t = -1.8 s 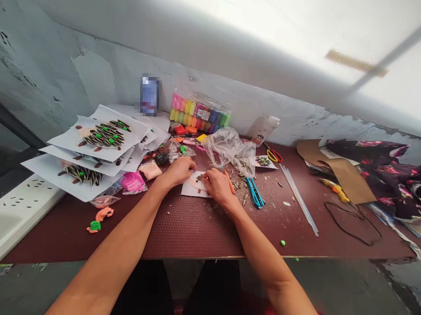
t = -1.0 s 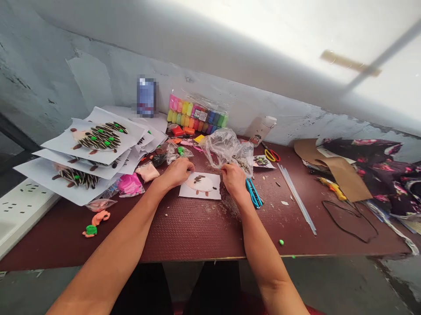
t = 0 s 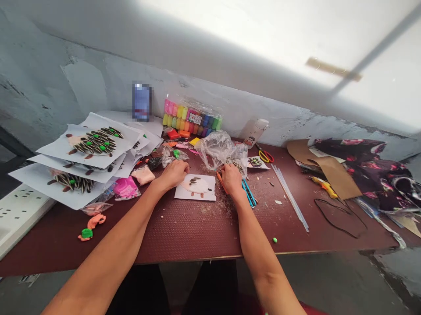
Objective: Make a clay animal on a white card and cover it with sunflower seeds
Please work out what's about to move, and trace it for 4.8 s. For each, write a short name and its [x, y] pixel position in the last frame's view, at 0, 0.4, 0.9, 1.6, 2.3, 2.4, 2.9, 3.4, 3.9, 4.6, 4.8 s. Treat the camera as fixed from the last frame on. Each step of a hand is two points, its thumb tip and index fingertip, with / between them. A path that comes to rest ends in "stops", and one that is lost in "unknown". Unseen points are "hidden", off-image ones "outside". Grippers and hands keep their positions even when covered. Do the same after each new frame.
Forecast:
sunflower seed: [220, 171] [201, 174] [196, 182] [195, 182] [195, 181] [195, 181] hidden hidden hidden hidden hidden
sunflower seed: hidden hidden hidden hidden hidden hidden hidden [220, 176] [209, 173] [194, 180] [194, 180]
right hand: [221, 171]/[221, 170] [204, 176]/[200, 176] [199, 182]/[196, 184] [198, 181]/[196, 184] [198, 182]/[196, 185] [197, 182]/[196, 183] [224, 177]/[222, 176] [221, 176]/[221, 178] [212, 174]/[208, 174] [198, 181]/[193, 183] [197, 181]/[193, 184]

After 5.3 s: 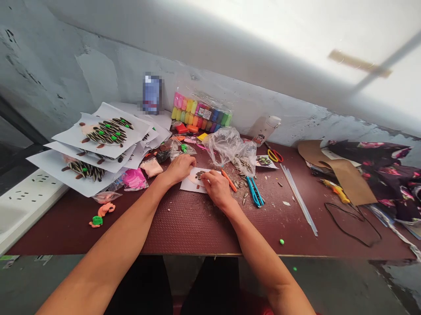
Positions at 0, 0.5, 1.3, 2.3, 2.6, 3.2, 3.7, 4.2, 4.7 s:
sunflower seed: hidden hidden hidden [232, 163] [209, 173] [200, 177] stops
right hand: [203, 178]/[199, 180] [202, 178]/[200, 182] [233, 170]/[232, 171] [231, 166]/[229, 167] [211, 173]/[207, 174] [203, 178]/[198, 179] stops

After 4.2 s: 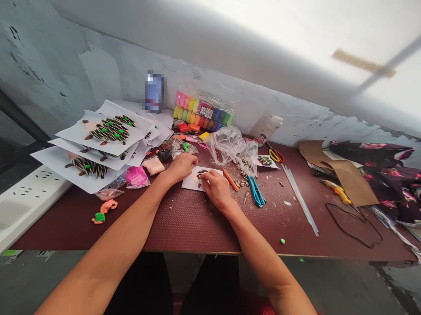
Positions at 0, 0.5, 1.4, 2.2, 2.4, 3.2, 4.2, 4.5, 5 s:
sunflower seed: hidden hidden hidden hidden hidden [224, 172] [206, 175] [204, 175] [202, 175]
right hand: [202, 178]/[199, 179] [202, 178]/[199, 180] [203, 179]/[199, 179] [209, 174]/[207, 176] [221, 171]/[218, 172] [226, 172]/[225, 175] [208, 177]/[204, 176] [207, 176]/[203, 178] [204, 176]/[201, 178]

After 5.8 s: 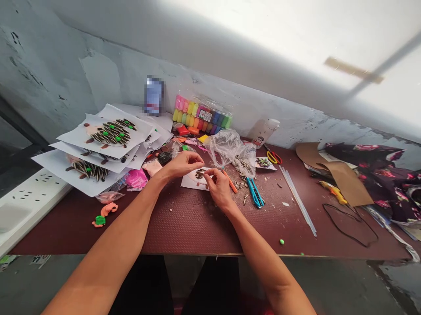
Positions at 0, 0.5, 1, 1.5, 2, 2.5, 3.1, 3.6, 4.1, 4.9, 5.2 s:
left hand: [204, 166]/[203, 168] [203, 175]/[201, 174] [199, 176]/[200, 174] [185, 167]/[192, 166] [185, 167]/[192, 167] [189, 168]/[192, 168] [187, 166]/[192, 167] [186, 166]/[192, 167] [186, 166]/[191, 167] [183, 164]/[189, 166] [182, 163]/[187, 166]
right hand: [204, 174]/[203, 176] [203, 175]/[200, 173] [202, 176]/[197, 177] [200, 177]/[196, 178] [199, 177]/[196, 178] [199, 177]/[196, 178] [200, 179]/[198, 181] [200, 179]/[198, 182] [221, 171]/[217, 172] [225, 176]/[222, 175] [220, 178]/[217, 178]

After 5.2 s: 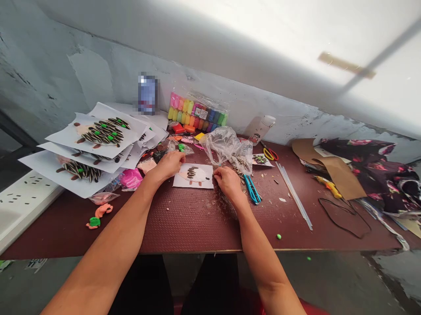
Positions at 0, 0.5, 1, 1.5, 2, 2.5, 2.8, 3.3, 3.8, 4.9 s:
sunflower seed: [214, 175] [214, 167] [207, 168] [204, 170] [202, 166] [202, 169] [201, 170] [200, 171] [200, 171] hidden
right hand: [217, 175]/[214, 176] [215, 170]/[211, 168] [209, 170]/[204, 169] [208, 173]/[204, 173] [207, 166]/[202, 166] [206, 170]/[201, 170] [205, 170]/[200, 170] [204, 170]/[198, 171] [204, 171]/[197, 172] [232, 172]/[228, 172]

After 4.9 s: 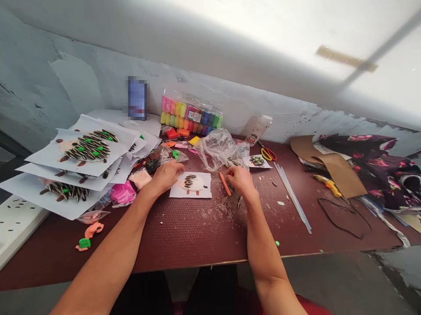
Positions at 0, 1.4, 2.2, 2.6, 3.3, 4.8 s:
sunflower seed: hidden [216, 171] [195, 178] [194, 177] [193, 177] hidden
right hand: [229, 177]/[225, 177] [219, 173]/[217, 174] [198, 178]/[195, 180] [198, 177]/[192, 178] [196, 177]/[190, 178] [231, 185]/[229, 184]

